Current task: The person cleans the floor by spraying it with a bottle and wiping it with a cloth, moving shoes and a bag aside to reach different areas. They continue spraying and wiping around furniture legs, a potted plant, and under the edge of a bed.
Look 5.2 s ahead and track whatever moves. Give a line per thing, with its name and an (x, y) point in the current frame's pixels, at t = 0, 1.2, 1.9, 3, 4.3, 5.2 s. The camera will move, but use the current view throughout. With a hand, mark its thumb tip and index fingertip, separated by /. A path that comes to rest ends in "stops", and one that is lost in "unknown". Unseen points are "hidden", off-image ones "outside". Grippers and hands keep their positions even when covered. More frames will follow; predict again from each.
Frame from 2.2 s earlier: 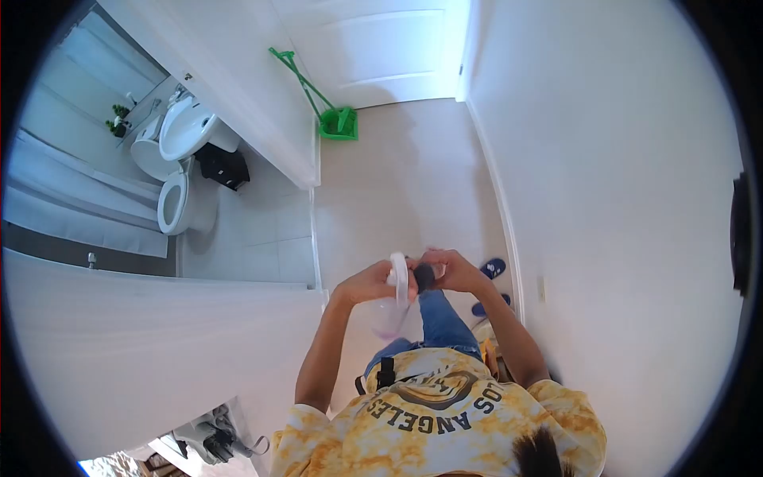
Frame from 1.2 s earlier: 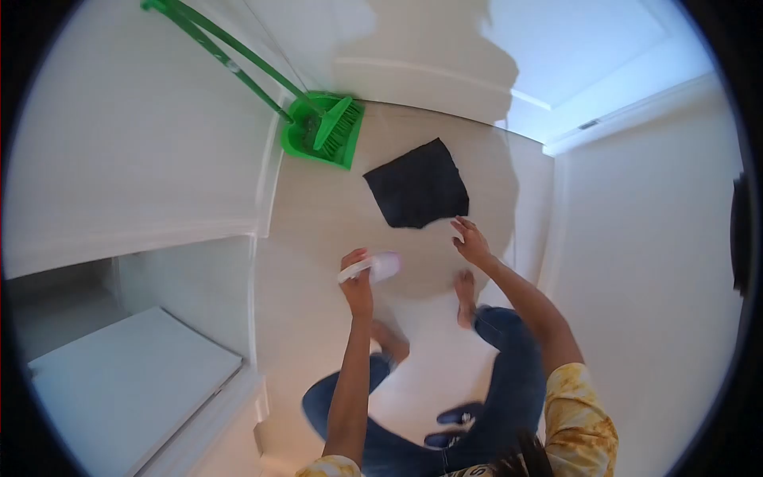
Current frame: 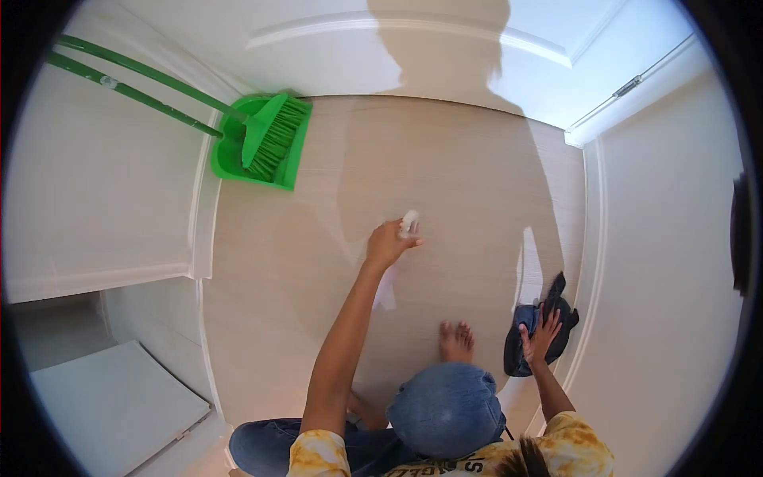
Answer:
clear spray bottle with pink base: (395, 256) (391, 260) (422, 283) (398, 288) (386, 272) (464, 279)
left hand: (424, 236)/(406, 233) (413, 247)/(396, 236) (446, 247)/(436, 243) (418, 260)/(402, 259) (378, 291)/(372, 227) (460, 310)/(440, 272)
right hand: (523, 324)/(543, 306) (528, 317)/(545, 299) (443, 319)/(464, 260) (402, 318)/(399, 261) (398, 283)/(380, 234) (483, 227)/(474, 237)

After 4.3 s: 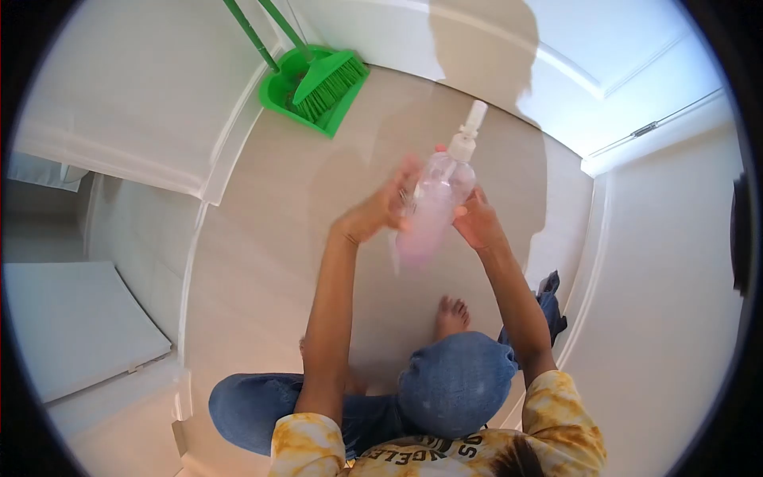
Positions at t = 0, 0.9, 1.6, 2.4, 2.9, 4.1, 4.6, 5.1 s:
clear spray bottle with pink base: (435, 200) (485, 243) (486, 248) (502, 259) (426, 244) (314, 212) (317, 206) (354, 222)
dark cleaning cloth: (548, 310) (548, 310) (548, 310) (548, 310) (535, 326) (495, 176) (577, 177) (561, 188)
left hand: (429, 212)/(427, 164) (471, 278)/(462, 235) (467, 273)/(461, 233) (494, 283)/(486, 229) (466, 232)/(450, 224) (310, 200)/(287, 193) (295, 180)/(279, 174) (372, 210)/(365, 198)
right hand: (450, 207)/(434, 170) (515, 193)/(504, 204) (502, 218)/(500, 226) (510, 221)/(517, 227) (516, 321)/(540, 306) (461, 171)/(478, 155) (560, 176)/(572, 168) (533, 173)/(549, 171)

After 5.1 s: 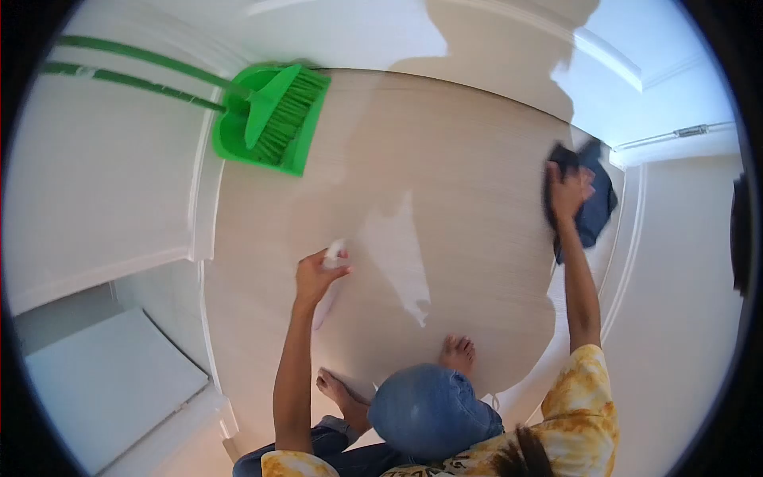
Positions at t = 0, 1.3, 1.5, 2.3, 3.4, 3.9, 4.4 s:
clear spray bottle with pink base: (328, 284) (203, 376) (196, 405) (276, 381) (226, 440) hidden hidden
dark cleaning cloth: (582, 198) (223, 315) (197, 301) (411, 362) (319, 412) hidden hidden
left hand: (346, 267)/(338, 252) (187, 373)/(183, 369) (182, 403)/(178, 400) (279, 381)/(275, 373) (202, 438)/(192, 432) unknown
right hand: (547, 177)/(567, 170) (246, 317)/(235, 307) (210, 287)/(207, 274) (420, 313)/(436, 307) (302, 408)/(304, 395) unknown

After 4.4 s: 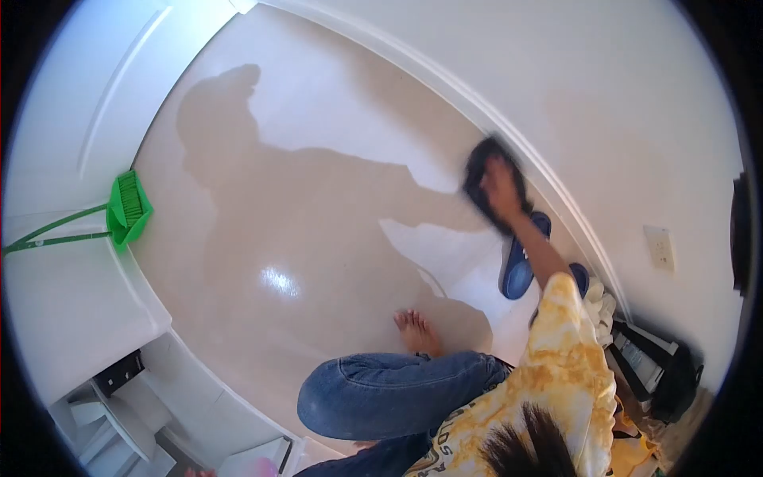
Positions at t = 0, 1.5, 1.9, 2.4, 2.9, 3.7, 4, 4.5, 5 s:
clear spray bottle with pink base: hidden outside outside outside outside (359, 394) stops
dark cleaning cloth: hidden (293, 417) (336, 418) (392, 324) (482, 312) (511, 360) (500, 350) (486, 271) (534, 330)
blue slipper with charms: (523, 255) (523, 255) (523, 255) (523, 255) (523, 255) (523, 255) (523, 255) (539, 199) (538, 218)
blue slipper with charms: (575, 281) (575, 281) (575, 281) (575, 281) (575, 281) (575, 281) (575, 281) (554, 245) (550, 257)
white strappy sandal: (594, 308) (594, 308) (594, 308) (594, 308) (594, 308) (594, 308) (594, 308) (594, 308) (565, 321)

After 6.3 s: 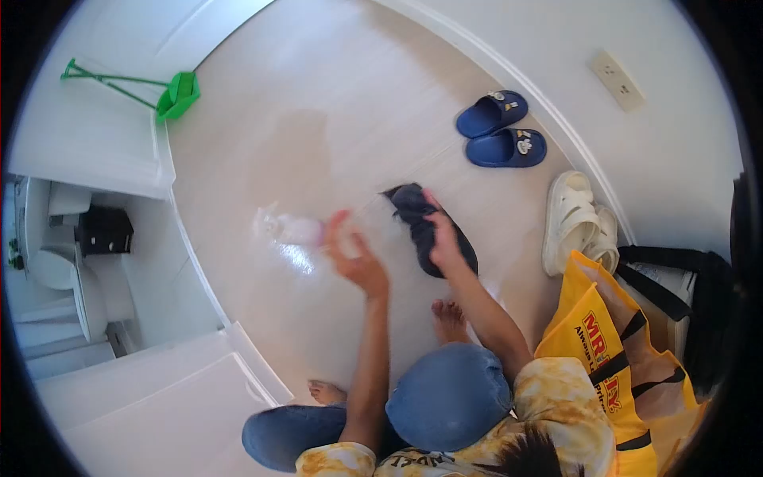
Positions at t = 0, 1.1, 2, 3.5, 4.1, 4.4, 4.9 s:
clear spray bottle with pink base: (293, 229) (243, 323) (360, 382) outside outside (364, 474) (387, 463)
dark cleaning cloth: (430, 229) (295, 262) (489, 378) (311, 411) (379, 347) (495, 414) (497, 423)
left hand: (358, 227)/(348, 213) (221, 297)/(203, 295) (379, 385)/(368, 372) outside outside outside (387, 470)/(379, 469)
right hand: (428, 217)/(426, 190) (290, 275)/(274, 259) (473, 374)/(485, 356) (303, 421)/(290, 405) (371, 352)/(359, 342) (484, 411)/(498, 396) (486, 419)/(500, 405)

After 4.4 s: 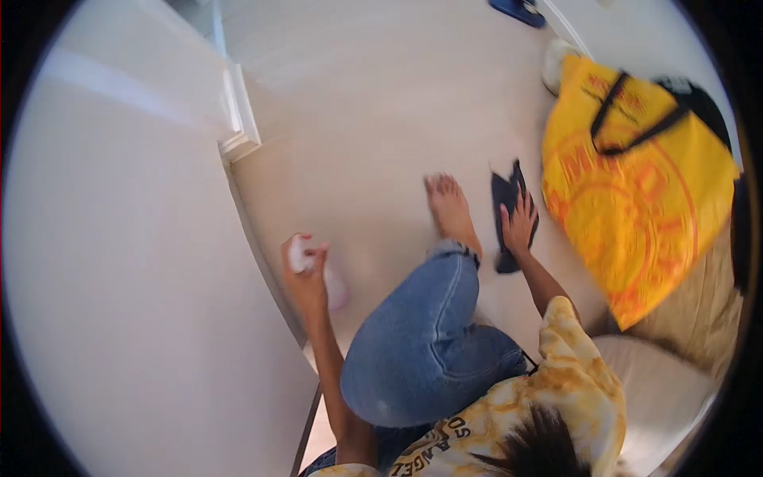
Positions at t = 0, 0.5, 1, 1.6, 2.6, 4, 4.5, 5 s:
clear spray bottle with pink base: (322, 277) (354, 289) (334, 354) (333, 376) (334, 410) (283, 407) (337, 392) (371, 380)
dark cleaning cloth: (513, 216) (513, 235) (332, 267) (285, 259) (321, 290) (535, 331) (520, 346) (521, 340)
left hand: (326, 244)/(311, 237) (361, 276)/(347, 273) (328, 351)/(311, 353) (327, 376)/(311, 381) (320, 396)/(308, 404) (299, 379)/(288, 371) (341, 384)/(331, 378) (379, 366)/(372, 360)
right hand: (502, 204)/(516, 189) (504, 216)/(515, 211) (325, 282)/(310, 262) (274, 272)/(278, 260) (313, 300)/(295, 282) (533, 324)/(541, 320) (515, 339)/(527, 332) (515, 332)/(527, 326)

